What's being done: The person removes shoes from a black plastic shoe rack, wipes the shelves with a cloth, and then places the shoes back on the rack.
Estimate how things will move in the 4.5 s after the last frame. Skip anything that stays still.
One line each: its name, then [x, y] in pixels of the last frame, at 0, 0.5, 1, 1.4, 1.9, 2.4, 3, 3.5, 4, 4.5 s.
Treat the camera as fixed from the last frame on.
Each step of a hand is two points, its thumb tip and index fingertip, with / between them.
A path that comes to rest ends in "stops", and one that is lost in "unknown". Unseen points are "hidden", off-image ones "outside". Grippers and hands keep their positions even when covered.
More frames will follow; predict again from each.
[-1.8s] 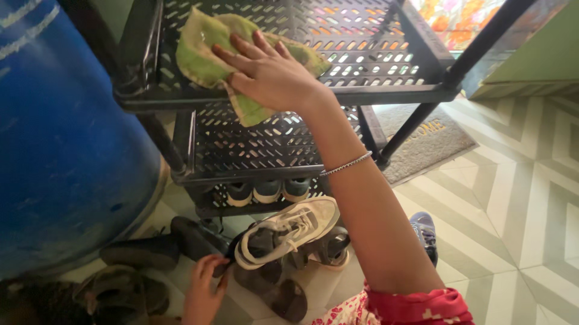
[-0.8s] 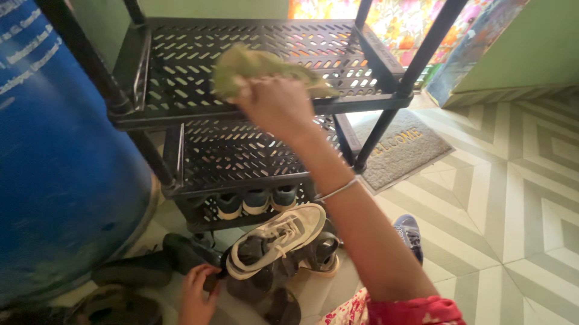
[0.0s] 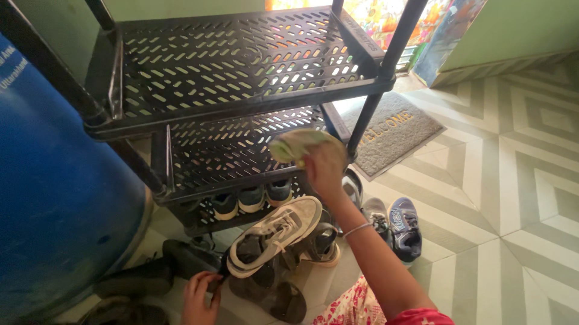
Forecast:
green cleaning cloth: [306, 147] [273, 154] [213, 172] [267, 147] [280, 146] [218, 151] [300, 129] [312, 142] [289, 159] [270, 151]
left hand: [218, 290]/[217, 276] [220, 286]/[220, 275] [218, 286]/[218, 275] [219, 287]/[218, 277] [223, 286]/[222, 275] [217, 285]/[219, 280] [219, 278]/[218, 276] [214, 288]/[212, 277] [217, 285]/[212, 270] [258, 168]/[251, 150]
right hand: [302, 153]/[304, 140] [247, 159]/[256, 139] [189, 190]/[186, 171] [249, 157]/[256, 129] [257, 157]/[274, 131] [202, 157]/[206, 129] [284, 120]/[294, 106] [292, 152]/[314, 136] [267, 159]/[285, 144] [255, 166]/[255, 148]

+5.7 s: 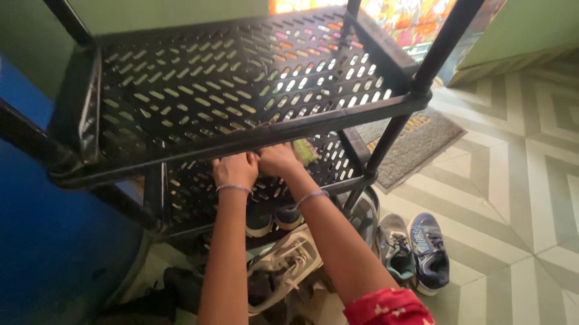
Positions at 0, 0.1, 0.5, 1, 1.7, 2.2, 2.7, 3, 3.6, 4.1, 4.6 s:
green cleaning cloth: [299, 152] [299, 157] [263, 172] [269, 189] [317, 173] [316, 153] [305, 152] [308, 150] [315, 146] [318, 153] [282, 173]
left hand: [252, 157]/[245, 149] [254, 162]/[240, 144] [248, 199]/[245, 205] [251, 212]/[238, 211] [310, 195]/[304, 184] [306, 194]/[305, 176] [301, 195]/[301, 175] [300, 193]/[299, 173] [302, 190]/[298, 169] [297, 191]/[294, 159] [314, 195]/[306, 159]
right hand: [251, 157]/[250, 142] [252, 166]/[251, 147] [254, 199]/[244, 171] [256, 216]/[255, 192] [317, 192]/[323, 176] [311, 167]/[323, 141] [297, 134]/[302, 121] [294, 122]/[300, 109] [306, 136]/[317, 118] [304, 161]/[318, 136] [316, 160]/[307, 148]

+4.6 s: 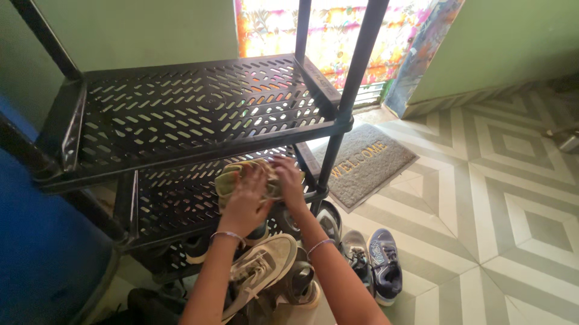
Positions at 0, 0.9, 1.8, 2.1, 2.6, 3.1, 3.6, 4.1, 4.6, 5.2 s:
green cleaning cloth: [246, 181] [200, 167] [157, 185] [142, 191] [154, 193] [166, 211] [226, 197] [150, 196] stops
left hand: [274, 198]/[266, 167] [240, 168]/[228, 143] [193, 135]/[172, 126] [181, 152]/[158, 143] [184, 198]/[148, 193] [186, 202]/[172, 225] [251, 198]/[246, 185] [151, 183]/[115, 187] [158, 147]/[132, 155] [145, 167]/[118, 174]
right hand: [277, 169]/[269, 159] [273, 166]/[284, 155] [269, 172]/[286, 159] [270, 171]/[284, 156] [270, 171]/[282, 158] [271, 169]/[281, 158] [271, 171]/[281, 160] [271, 172]/[280, 163] stops

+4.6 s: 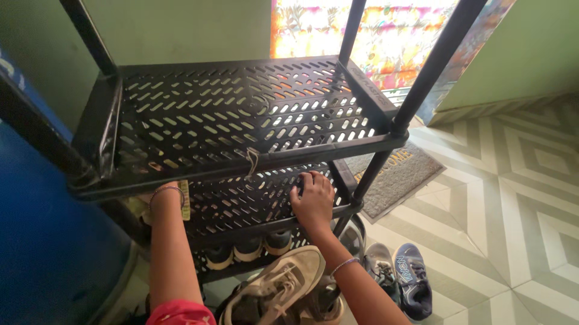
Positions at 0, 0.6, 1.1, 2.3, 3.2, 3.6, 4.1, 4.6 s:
green cleaning cloth: [167, 200] [169, 198] [154, 204] [150, 215] [194, 202] [205, 192] [203, 199] [219, 193]
left hand: [182, 149]/[155, 155] [167, 168]/[138, 174] [169, 201]/[146, 195] [154, 208]/[113, 200] [226, 162]/[213, 144] [238, 147]/[238, 112] [188, 180]/[190, 154] [250, 174]/[247, 147]
right hand: [294, 187]/[303, 175] [298, 187]/[306, 176] [302, 186]/[309, 177] [303, 188]/[309, 179] [252, 183]/[252, 145] [247, 173]/[256, 144] [220, 174]/[216, 151] [262, 170]/[264, 144]

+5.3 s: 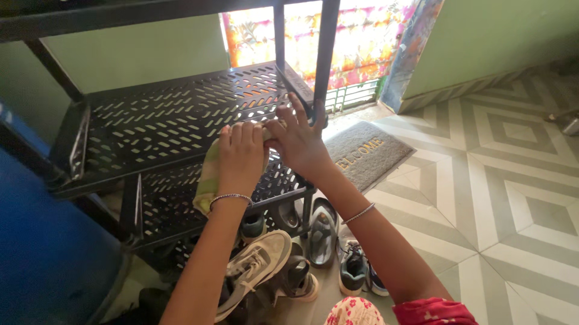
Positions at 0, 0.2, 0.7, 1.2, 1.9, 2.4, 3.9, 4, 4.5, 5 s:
green cleaning cloth: [226, 167] [241, 163] [254, 154] [221, 165] [139, 193] [101, 208] [193, 179] [204, 177] [252, 162] [277, 148]
left hand: [265, 146]/[257, 126] [280, 140]/[274, 124] [294, 139]/[288, 123] [246, 145]/[245, 129] [143, 178]/[141, 155] [96, 189]/[88, 165] [231, 153]/[220, 138] [242, 152]/[230, 137] [290, 142]/[279, 122] [304, 137]/[303, 113]
right hand: [267, 141]/[267, 123] [283, 139]/[285, 120] [297, 132]/[301, 118] [250, 146]/[261, 125] [160, 170]/[160, 146] [115, 182]/[111, 158] [235, 153]/[234, 132] [245, 151]/[245, 131] [296, 137]/[290, 118] [319, 134]/[322, 120]

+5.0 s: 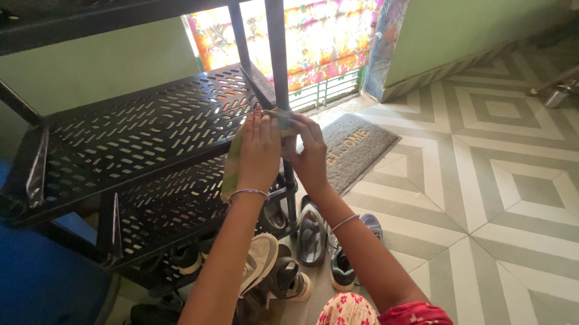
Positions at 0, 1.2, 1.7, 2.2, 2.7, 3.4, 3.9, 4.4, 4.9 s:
green cleaning cloth: [249, 153] [274, 140] [240, 188] [238, 175] [242, 180] [190, 205] [173, 224] [218, 208] [261, 192]
left hand: [276, 140]/[272, 116] [260, 155]/[267, 136] [185, 167]/[173, 154] [184, 213]/[187, 189] [155, 237]/[141, 209] [152, 234]/[130, 206] [119, 238]/[108, 206] [157, 236]/[146, 208] [156, 236]/[163, 212]
right hand: [290, 136]/[290, 121] [280, 150]/[280, 133] [250, 170]/[253, 156] [214, 201]/[227, 171] [220, 177]/[238, 155] [162, 207]/[161, 189] [152, 238]/[161, 238] [216, 214]/[211, 211] [255, 218]/[255, 192]

